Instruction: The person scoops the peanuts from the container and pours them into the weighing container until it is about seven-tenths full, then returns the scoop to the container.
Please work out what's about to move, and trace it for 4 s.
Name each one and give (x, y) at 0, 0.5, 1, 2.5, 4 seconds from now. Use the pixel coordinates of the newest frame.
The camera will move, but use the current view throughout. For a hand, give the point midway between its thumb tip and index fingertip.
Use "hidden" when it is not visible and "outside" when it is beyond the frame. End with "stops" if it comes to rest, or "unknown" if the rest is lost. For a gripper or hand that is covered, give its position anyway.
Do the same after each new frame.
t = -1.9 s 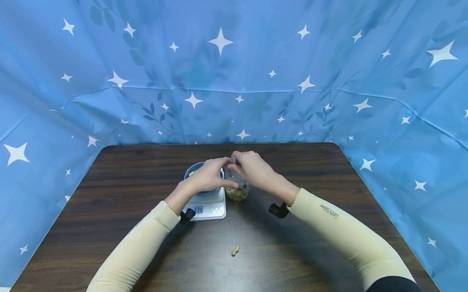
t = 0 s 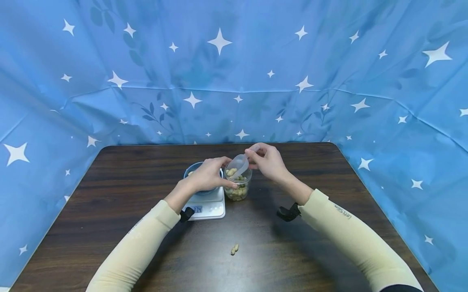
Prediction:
translucent plastic scoop: (239, 165) (244, 164) (247, 163) (239, 159) (251, 161)
scoopful of peanuts in shells: (231, 172) (233, 169) (235, 167) (226, 163) hidden
left hand: (239, 174) (239, 174) (239, 174) (204, 176) (202, 176)
right hand: (248, 153) (258, 153) (266, 154) (258, 150) (267, 151)

